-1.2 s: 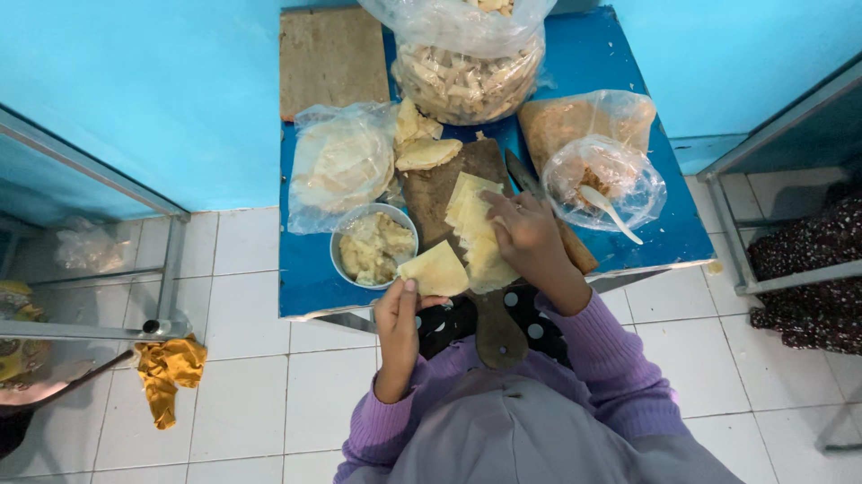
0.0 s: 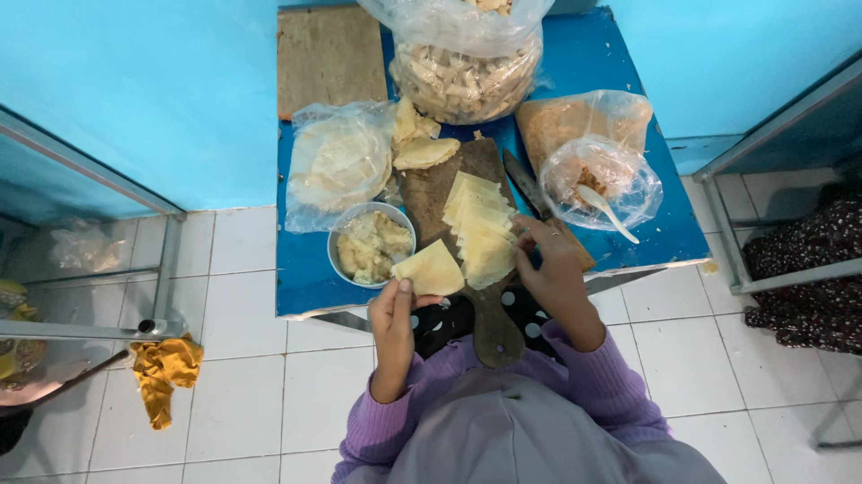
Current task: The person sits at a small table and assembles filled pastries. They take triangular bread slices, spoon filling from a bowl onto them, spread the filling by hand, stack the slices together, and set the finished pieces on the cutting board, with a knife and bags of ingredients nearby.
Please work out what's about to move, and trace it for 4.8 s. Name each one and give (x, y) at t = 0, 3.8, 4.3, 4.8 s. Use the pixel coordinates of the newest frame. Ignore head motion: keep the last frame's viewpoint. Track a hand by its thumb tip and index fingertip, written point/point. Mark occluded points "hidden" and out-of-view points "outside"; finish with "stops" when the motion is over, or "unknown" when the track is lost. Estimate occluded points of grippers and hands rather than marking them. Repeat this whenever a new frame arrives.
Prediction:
small wad of triangular pastry sheets: (430, 270) (427, 154) stops
left hand: (407, 281)/(427, 284) (395, 291)/(411, 268) (376, 298)/(391, 273) (415, 289)/(308, 229)

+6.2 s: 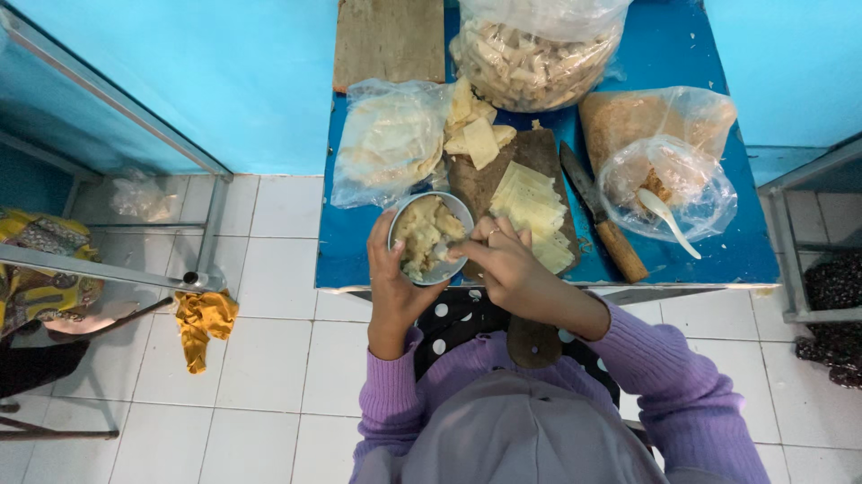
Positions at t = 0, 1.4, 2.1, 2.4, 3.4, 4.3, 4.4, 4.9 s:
left hand: (452, 268)/(400, 238) (453, 270)/(404, 235) (458, 277)/(390, 239) (528, 290)/(527, 252) (528, 278)/(524, 258) stops
right hand: (485, 269)/(449, 256) (484, 277)/(457, 267) (571, 249)/(551, 227) (558, 263)/(533, 233) (560, 260)/(536, 237) (575, 192)/(520, 193) (571, 196)/(522, 190) (570, 175)/(517, 172)

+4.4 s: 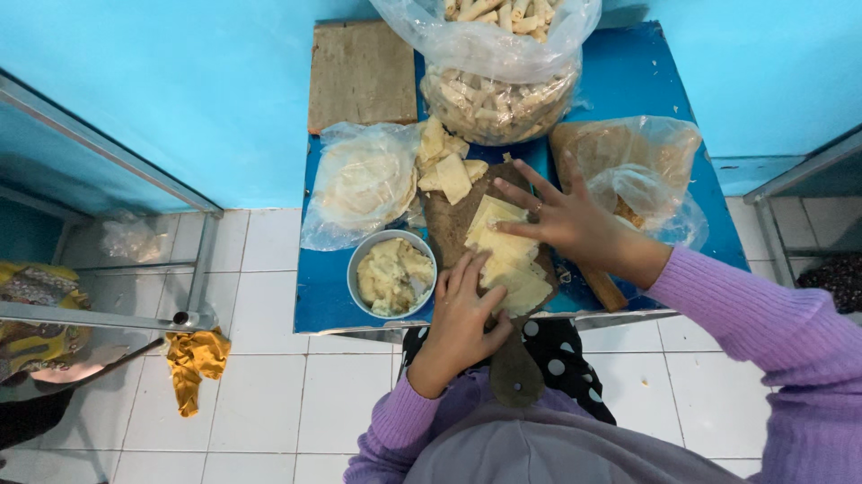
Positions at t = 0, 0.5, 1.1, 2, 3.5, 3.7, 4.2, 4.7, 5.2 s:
white plastic spoon: (642, 247) (642, 247) (642, 247) (642, 247) (664, 246) (665, 248) (662, 267) (545, 297) (540, 294)
left hand: (503, 319)/(500, 296) (503, 318)/(498, 298) (506, 322)/(502, 286) (499, 318)/(496, 290) (491, 305)/(484, 298) (496, 309)/(487, 298) (488, 307)/(479, 301) (489, 302)/(477, 296) (494, 301)/(484, 297)
right hand: (546, 229)/(496, 227) (544, 208)/(491, 208) (462, 292)/(426, 263) (479, 299)/(487, 262) (701, 254)/(732, 239) (695, 253)/(720, 236) (704, 276)/(728, 262) (576, 296)/(587, 275) (577, 300)/(589, 282)

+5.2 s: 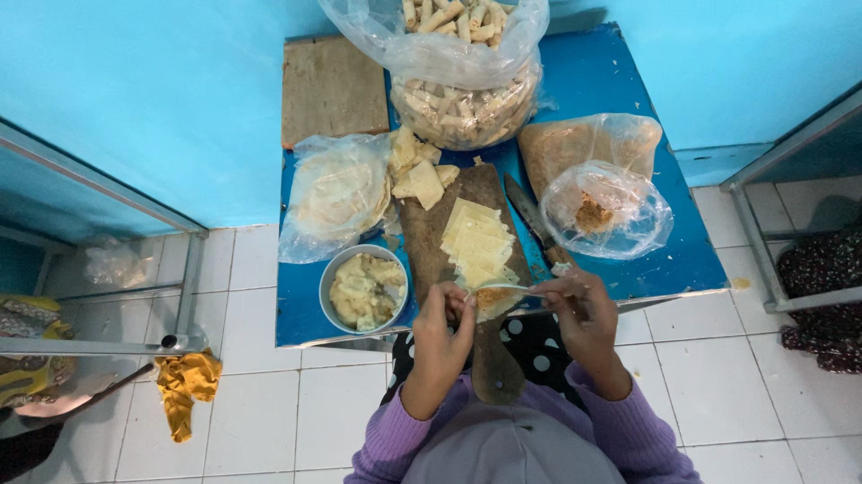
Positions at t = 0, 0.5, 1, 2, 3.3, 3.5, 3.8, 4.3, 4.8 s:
white plastic spoon: (513, 288) (547, 276) (613, 235) stops
left hand: (472, 298)/(461, 295) (476, 303)/(472, 294) (477, 308)/(479, 298) (479, 311)/(485, 295) (480, 314)/(484, 295) (478, 314)/(480, 291) (480, 312)/(479, 291) (479, 317)/(485, 299) (479, 319)/(485, 298)
right hand: (553, 293)/(563, 274) (591, 275)/(609, 253) (612, 249)/(635, 222) (508, 297)/(523, 274) (508, 299)/(522, 273) (498, 303)/(534, 269) (491, 307)/(523, 275) (506, 316)/(522, 277) (501, 310)/(511, 269)

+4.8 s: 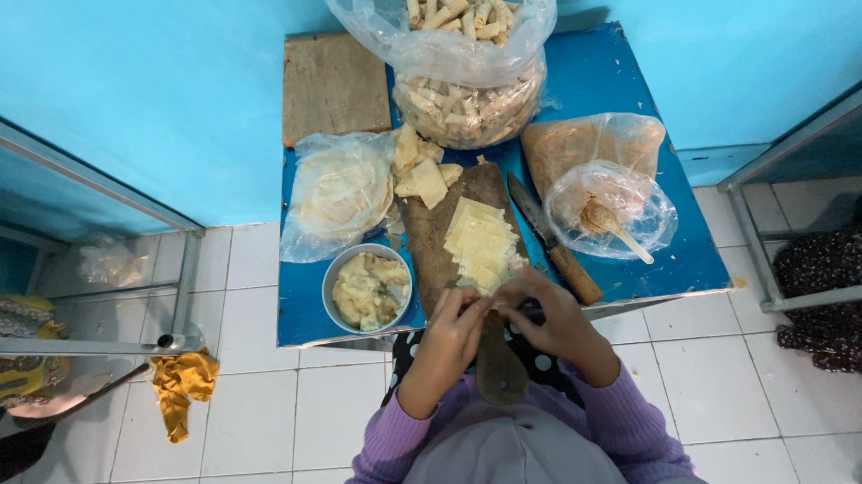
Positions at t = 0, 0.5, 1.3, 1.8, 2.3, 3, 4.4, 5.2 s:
thin pale yellow pastry wrapper: (493, 301) (490, 291) (488, 281) (484, 274) (479, 268) (507, 265) hidden hidden
left hand: (484, 319)/(489, 297) (481, 301)/(481, 291) (480, 299)/(484, 288) (477, 288)/(476, 280) (476, 279)/(474, 270) (486, 284)/(464, 241) (480, 299)/(468, 296) (481, 295)/(467, 278)
right hand: (505, 310)/(515, 269) (503, 297)/(499, 250) (501, 291)/(486, 252) (493, 292)/(493, 268) (493, 286)/(487, 268) (514, 268)/(527, 221) (624, 247)/(639, 228) (652, 234)/(673, 215)

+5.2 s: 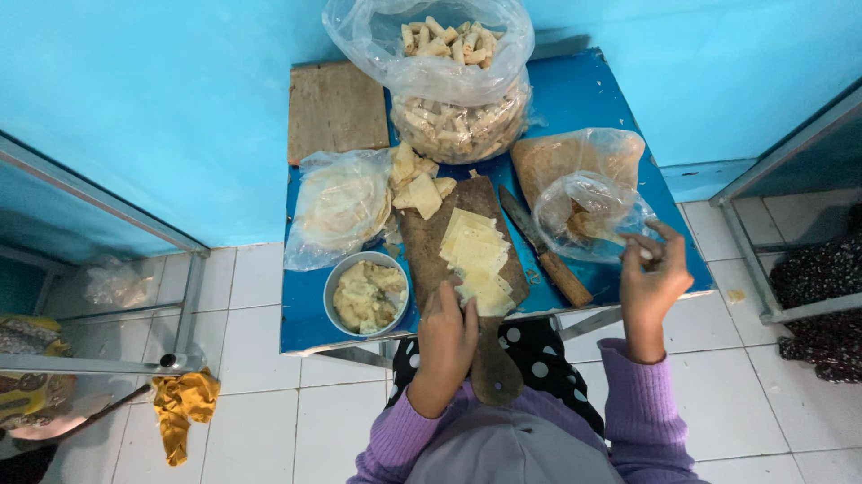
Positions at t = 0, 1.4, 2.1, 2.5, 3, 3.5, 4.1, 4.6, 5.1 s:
white plastic spoon: (610, 235) (530, 284) (610, 238) stops
left hand: (473, 299)/(460, 283) (463, 304)/(451, 282) (455, 302)/(452, 298) (453, 305)/(450, 300) (445, 313)/(449, 293) (444, 323)/(448, 305) (475, 304)/(477, 294) (475, 306)/(477, 285) (473, 308)/(472, 280)
right hand: (632, 239)/(649, 222) (558, 296)/(567, 293) (513, 314)/(518, 274) (506, 302)/(509, 268) (505, 301)/(514, 266) (506, 302)/(519, 263) (504, 301)/(517, 265) (498, 307)/(512, 275) (488, 314)/(496, 288)

